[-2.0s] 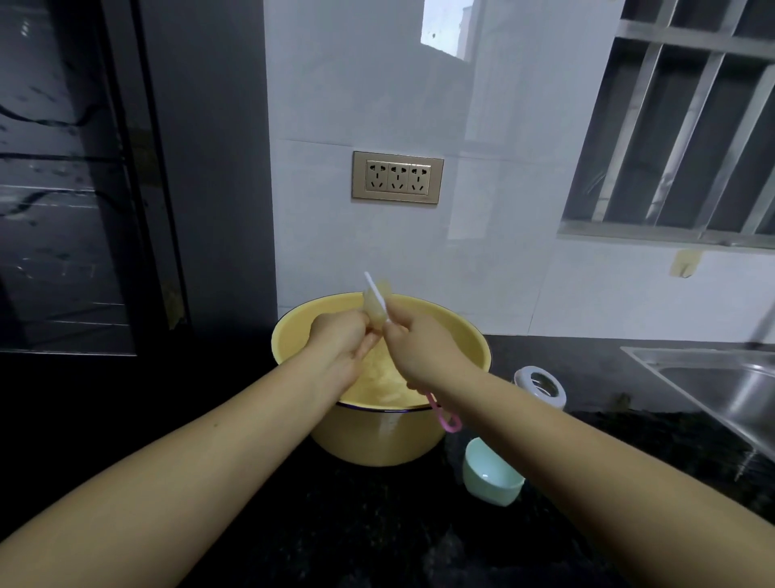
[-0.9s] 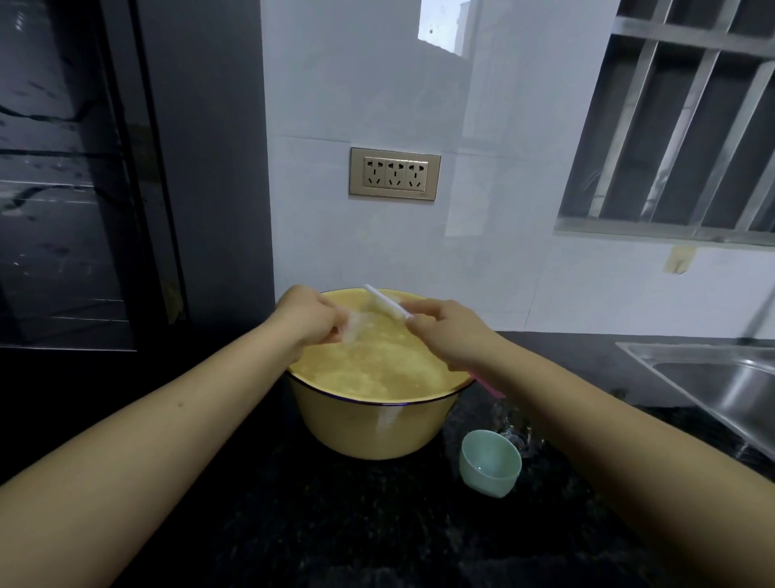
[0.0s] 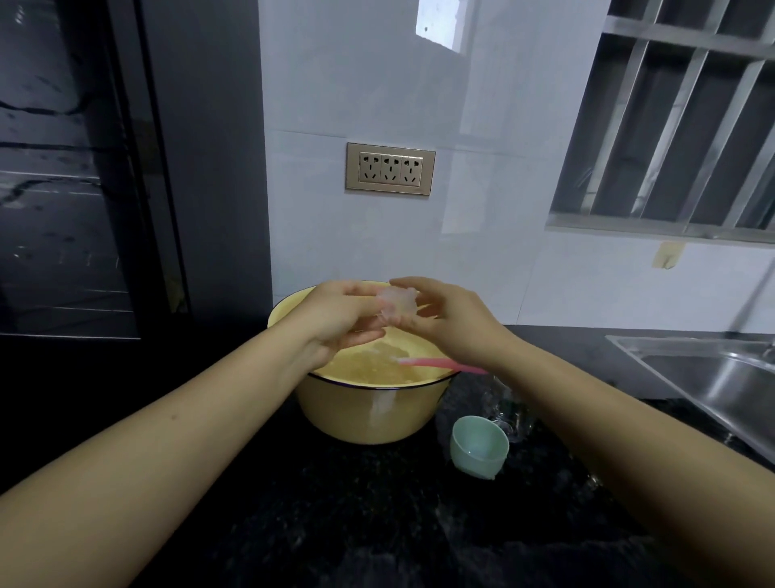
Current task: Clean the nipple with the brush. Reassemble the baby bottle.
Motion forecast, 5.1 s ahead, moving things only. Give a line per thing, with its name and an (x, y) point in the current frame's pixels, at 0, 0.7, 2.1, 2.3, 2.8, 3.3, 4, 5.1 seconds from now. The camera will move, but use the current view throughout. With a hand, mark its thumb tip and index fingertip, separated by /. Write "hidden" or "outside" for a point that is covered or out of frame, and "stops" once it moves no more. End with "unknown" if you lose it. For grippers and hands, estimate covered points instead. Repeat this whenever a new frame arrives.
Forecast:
clear silicone nipple: (397, 303) (516, 320) (546, 335) (560, 321) (509, 356) (397, 433) (361, 463) (421, 447)
lavender bottle collar ring: (523, 370) (523, 370) (533, 350) (546, 337) (497, 385) (393, 454) (360, 481) (324, 408)
clear glass baby bottle: (510, 410) (510, 410) (527, 395) (539, 394) (500, 464) (393, 533) (357, 534) (354, 540)
left hand: (387, 304)/(391, 294) (388, 316)/(403, 321) (473, 384)/(492, 387) (500, 415)/(511, 384) (534, 468)/(504, 311) (415, 536)/(405, 392) (378, 539)/(377, 419) (342, 428)/(337, 372)
right hand: (381, 314)/(386, 283) (502, 322)/(501, 316) (511, 379)/(521, 308) (518, 372)/(526, 293) (473, 431)/(455, 344) (353, 517)/(354, 418) (331, 498)/(326, 450) (429, 444)/(416, 420)

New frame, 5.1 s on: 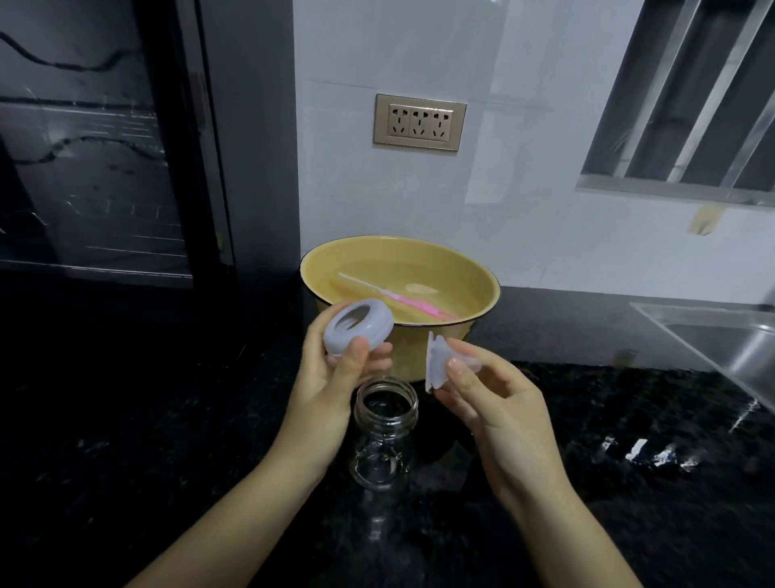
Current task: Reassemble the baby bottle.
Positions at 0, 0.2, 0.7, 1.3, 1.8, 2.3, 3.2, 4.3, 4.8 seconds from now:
clear silicone nipple: (446, 363) (424, 374) (386, 401) (376, 466) stops
lavender bottle collar ring: (358, 327) (371, 332) (378, 335) (382, 340) (392, 370) (386, 394) stops
left hand: (377, 338)/(368, 302) (368, 332)/(380, 316) (367, 328)/(391, 326) (375, 339)/(392, 321) (410, 442)/(394, 324) (398, 448)/(389, 345) (400, 447)/(391, 357) (398, 446)/(389, 364) (397, 456)/(391, 362)
right hand: (452, 366)/(439, 348) (424, 382)/(428, 365) (381, 408)/(393, 403) (393, 359)/(401, 316) (393, 404)/(379, 342) (381, 429)/(384, 374) (373, 422)/(364, 369) (385, 422)/(346, 364) (365, 430)/(358, 377)

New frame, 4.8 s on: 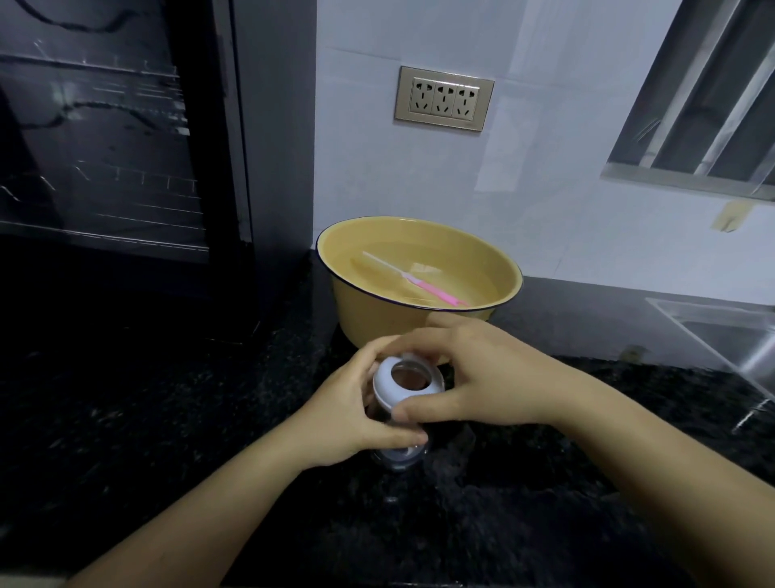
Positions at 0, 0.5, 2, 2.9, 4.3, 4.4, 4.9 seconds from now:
clear silicone nipple: (400, 455) (400, 455) (381, 413) (425, 339) (445, 343) (435, 342) (451, 341)
lavender bottle collar ring: (408, 383) (408, 384) (438, 369) (406, 403) (426, 390) (418, 386) (430, 370)
clear glass baby bottle: (401, 432) (400, 432) (389, 403) (430, 339) (445, 317) (438, 311) (454, 293)
left hand: (415, 440)/(411, 345) (415, 440)/(411, 346) (423, 440)/(406, 341) (461, 342)/(449, 283) (461, 288)/(460, 264) (455, 280)/(456, 258) (474, 268)/(475, 245)
right hand: (388, 413)/(380, 359) (398, 414)/(374, 354) (418, 363)/(418, 353) (419, 366)/(374, 339) (374, 367)/(391, 353) (367, 384)/(377, 372) (411, 375)/(407, 372)

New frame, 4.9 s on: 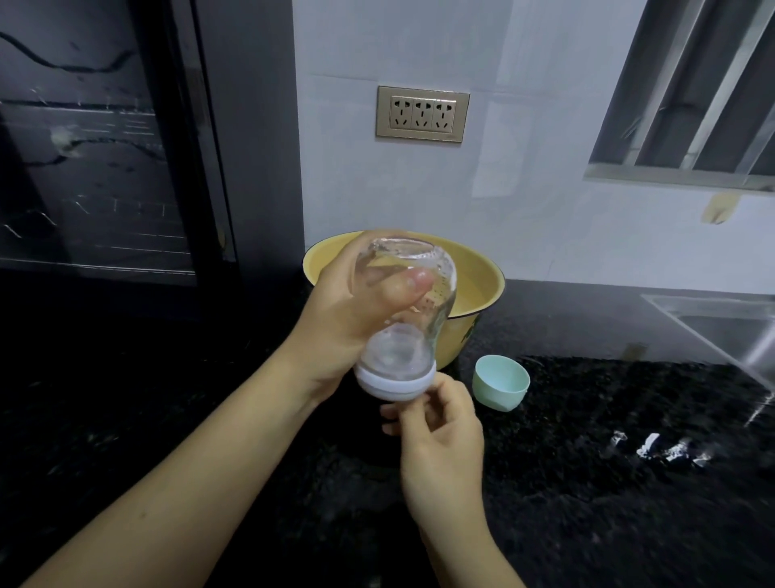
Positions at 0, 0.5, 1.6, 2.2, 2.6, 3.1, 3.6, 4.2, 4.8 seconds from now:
clear silicone nipple: (396, 352) (388, 359) (398, 361) (408, 341) (375, 366) (385, 373) (391, 356) stops
lavender bottle collar ring: (395, 379) (387, 374) (377, 375) (379, 332) (358, 374) (369, 385) (384, 368) (381, 375) (379, 379)
clear glass baby bottle: (402, 306) (383, 305) (380, 303) (333, 308) (340, 390) (368, 420) (388, 418) stops
mint green bottle cap: (500, 382) (500, 382) (500, 382) (500, 382) (500, 382) (500, 382) (499, 380) (498, 380) (482, 355)
left hand: (429, 280)/(435, 257) (395, 261)/(408, 252) (384, 273)/(401, 257) (306, 267)/(347, 277) (391, 436)/(391, 348) (409, 431)/(403, 358) (421, 418)/(409, 349) (415, 424)/(399, 360) (392, 416)/(380, 353)
right hand: (390, 385)/(386, 383) (373, 373)/(359, 356) (397, 388)/(381, 362) (397, 337)/(399, 343) (367, 361)/(379, 376) (389, 376)/(363, 342) (386, 359)/(390, 348) (479, 398)/(488, 337) (470, 390)/(477, 320)

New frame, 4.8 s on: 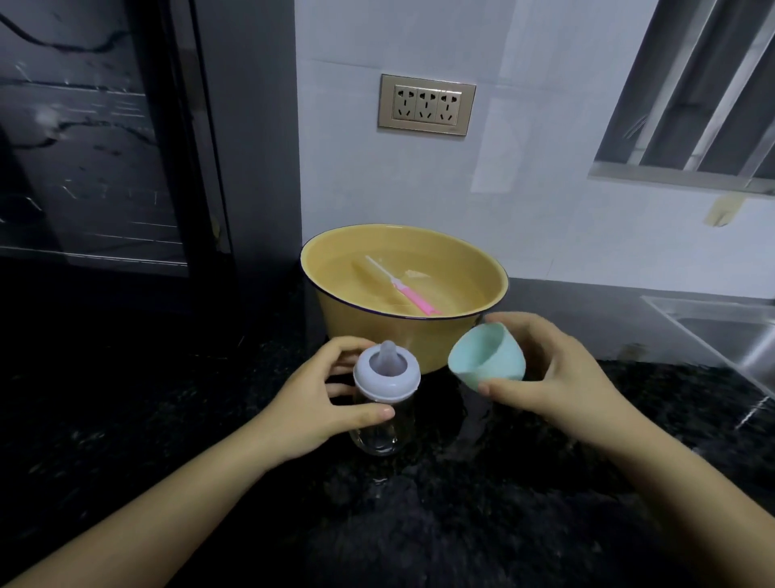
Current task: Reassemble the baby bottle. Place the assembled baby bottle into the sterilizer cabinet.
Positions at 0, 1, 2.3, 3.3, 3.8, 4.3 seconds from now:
lavender bottle collar ring: (387, 373) (387, 373) (389, 335) (383, 213) (388, 221) (369, 219)
clear glass baby bottle: (381, 422) (380, 422) (388, 373) (378, 256) (385, 262) (371, 265)
mint green bottle cap: (487, 358) (384, 356) (390, 289) (386, 175) (389, 184) (371, 180)
black glass sterilizer cabinet door: (97, 136) (97, 136) (97, 136) outside outside outside
left hand: (392, 418)/(380, 352) (389, 418)/(369, 348) (386, 356)/(388, 285) (227, 211)/(174, 89) (224, 212)/(176, 94) (180, 231)/(88, 90)
right hand: (473, 394)/(482, 321) (391, 382)/(375, 325) (368, 391)/(392, 292) (354, 257)/(385, 216) (360, 262)/(387, 222) (347, 271)/(372, 221)

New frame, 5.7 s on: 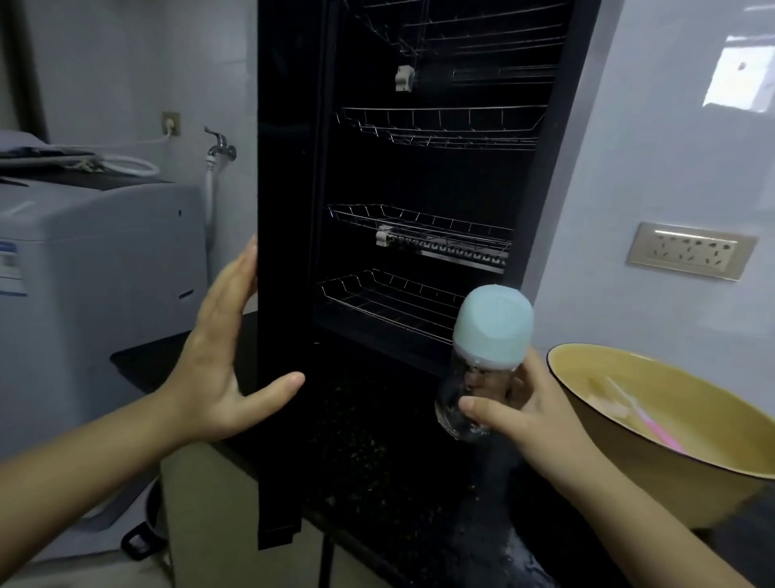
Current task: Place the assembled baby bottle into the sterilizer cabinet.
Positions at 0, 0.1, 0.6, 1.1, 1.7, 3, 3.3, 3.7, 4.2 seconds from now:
lavender bottle collar ring: (487, 360) (483, 364) (503, 358) (510, 350) (464, 301) hidden hidden hidden hidden
clear glass baby bottle: (473, 396) (469, 400) (490, 395) (502, 380) (466, 329) (451, 310) (451, 310) (455, 311) (460, 310)
mint green bottle cap: (493, 324) (489, 326) (507, 320) (513, 315) (466, 273) (456, 273) (455, 274) (459, 275) (464, 274)
black glass sterilizer cabinet door: (286, 242) (280, 242) (273, 195) (245, 248) stops
left hand: (309, 357)/(267, 235) (305, 356)/(255, 234) (373, 317)/(353, 227) (531, 358)/(480, 269) (488, 313)/(453, 273) (466, 296)/(448, 275) (466, 297)/(447, 276) (472, 300)/(449, 277) (467, 289)/(431, 264)
right hand: (462, 412)/(474, 349) (459, 414)/(470, 350) (478, 409)/(489, 345) (491, 392)/(493, 335) (536, 351)/(538, 323) (582, 345)/(576, 345) stops

